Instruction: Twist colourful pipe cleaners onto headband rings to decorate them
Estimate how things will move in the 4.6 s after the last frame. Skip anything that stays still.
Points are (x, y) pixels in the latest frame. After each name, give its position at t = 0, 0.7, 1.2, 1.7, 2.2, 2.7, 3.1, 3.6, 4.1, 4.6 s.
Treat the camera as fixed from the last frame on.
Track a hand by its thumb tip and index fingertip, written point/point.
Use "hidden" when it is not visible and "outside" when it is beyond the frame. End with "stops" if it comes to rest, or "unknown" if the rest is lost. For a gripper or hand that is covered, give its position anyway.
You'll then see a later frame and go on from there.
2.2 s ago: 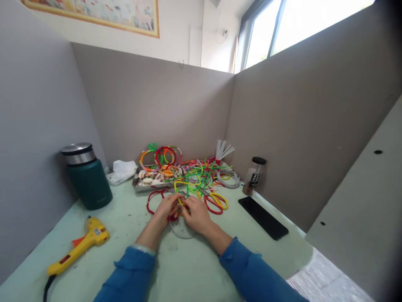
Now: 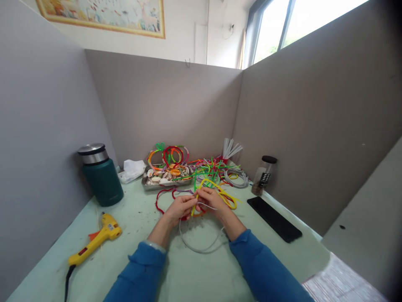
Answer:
grey headband ring: (202, 230) (197, 223) (172, 199) (136, 195) (168, 206) (167, 198) (174, 189) (193, 234) (192, 234) (190, 241)
yellow pipe cleaner: (203, 184) (206, 185) (203, 182) (167, 194) (206, 179) (177, 191) (221, 189) (201, 190) (205, 190) (194, 195)
crinkled red pipe cleaner: (165, 200) (165, 200) (166, 213) (160, 216) (172, 213) (173, 215) (196, 188) hidden hidden hidden
left hand: (198, 200)/(201, 204) (191, 197)/(191, 200) (168, 183)/(170, 184) (151, 181)/(153, 181) (170, 185)/(174, 186) (162, 182)/(167, 182) (158, 182)/(162, 181) (195, 209)/(198, 210) (198, 209)/(196, 214) (202, 213)/(195, 218)
right hand: (198, 191)/(196, 196) (203, 190)/(204, 196) (196, 188)/(196, 193) (161, 204)/(160, 206) (204, 177)/(203, 181) (169, 208)/(169, 203) (201, 188)/(200, 187) (197, 188)/(195, 192) (202, 185)/(199, 190) (192, 197)/(188, 200)

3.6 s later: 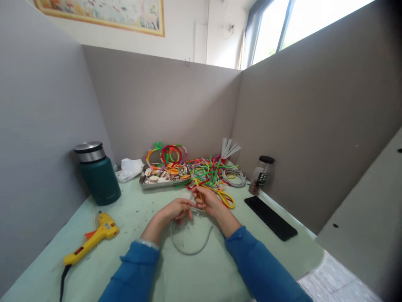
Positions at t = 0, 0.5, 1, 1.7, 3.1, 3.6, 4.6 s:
grey headband ring: (191, 232) (189, 232) (188, 240) (192, 219) (190, 239) (189, 240) (187, 244)
yellow pipe cleaner: (199, 190) (203, 190) (192, 194) (183, 187) (195, 194) (195, 194) (192, 177)
left hand: (192, 208)/(196, 209) (196, 208)/(194, 213) (200, 212)/(193, 217) (193, 196)/(188, 202) (203, 209)/(198, 217) (203, 212)/(195, 218) (200, 221)/(195, 223)
right hand: (195, 187)/(193, 191) (200, 184)/(197, 189) (190, 196)/(186, 199) (195, 190)/(190, 194) (194, 194)/(196, 199) (194, 193)/(195, 197) (187, 203)/(184, 208)

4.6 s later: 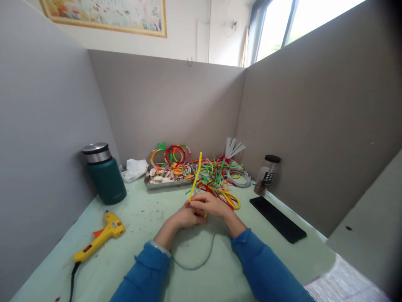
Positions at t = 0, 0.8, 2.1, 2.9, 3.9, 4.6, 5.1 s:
grey headband ring: (192, 244) (194, 233) (193, 232) (197, 223) (197, 214) stops
yellow pipe cleaner: (197, 177) (198, 187) (197, 188) (201, 184) (212, 182) (229, 192) (227, 182)
left hand: (205, 222)/(200, 224) (203, 210)/(198, 209) (201, 205)/(199, 208) (202, 198)/(201, 198) (195, 188)/(192, 190) (195, 193)/(193, 196) (194, 194)/(193, 195)
right hand: (192, 204)/(189, 208) (198, 194)/(203, 201) (197, 196)/(201, 202) (199, 193)/(200, 196) (200, 189)/(201, 192) (197, 191)/(198, 195) (196, 193)/(197, 196)

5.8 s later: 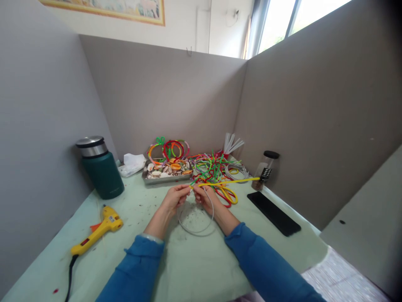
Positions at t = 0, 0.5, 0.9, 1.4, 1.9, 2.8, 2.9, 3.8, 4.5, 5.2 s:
yellow pipe cleaner: (227, 182) (227, 188) (228, 191) (214, 167) (210, 174) (217, 191) (220, 207) (202, 227) (202, 219) (213, 182)
left hand: (193, 189)/(191, 188) (192, 187)/(191, 188) (193, 188)/(191, 191) (193, 191)/(190, 195) (194, 192)/(191, 195) (193, 192)/(190, 195) (193, 191)/(191, 195) (195, 193)/(191, 194) (194, 201)/(193, 193) (194, 195)/(194, 196)

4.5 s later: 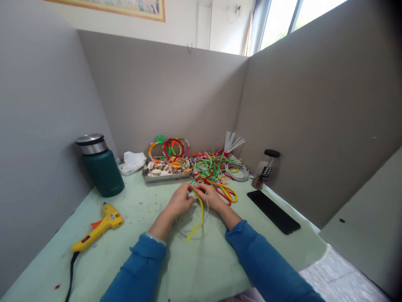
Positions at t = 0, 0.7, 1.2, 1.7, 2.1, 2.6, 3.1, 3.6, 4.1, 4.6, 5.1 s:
yellow pipe cleaner: (202, 217) (213, 180) (183, 172) (182, 175) (182, 175) (182, 175) (183, 175) (189, 171) (191, 171) (190, 175) (202, 172)
left hand: (194, 199)/(193, 192) (194, 193)/(194, 194) (194, 191)/(189, 195) unknown
right hand: (196, 190)/(195, 193) (195, 192)/(195, 196) (194, 194)/(193, 197) (192, 193)/(190, 193) (192, 193)/(192, 195) (192, 192)/(191, 193) (193, 192)/(191, 193) (194, 187)/(193, 188) (199, 181)/(198, 187) stops

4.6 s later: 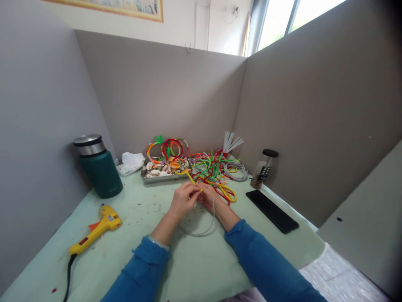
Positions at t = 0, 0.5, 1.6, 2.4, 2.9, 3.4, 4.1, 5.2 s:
grey headband ring: (197, 214) (193, 211) (188, 210) (190, 216) (189, 219) (191, 219) (194, 216) (186, 203)
yellow pipe cleaner: (189, 175) (201, 172) (203, 189) (194, 169) (186, 170) (190, 167) (197, 168) (207, 181)
left hand: (201, 192)/(203, 192) (194, 185)/(192, 187) unknown
right hand: (196, 185)/(197, 190) (198, 184)/(199, 188) (192, 193)/(190, 193) (193, 191)/(195, 193) (193, 190)/(196, 194) (195, 188)/(198, 192) (196, 185)/(200, 189) (193, 189)/(192, 190)

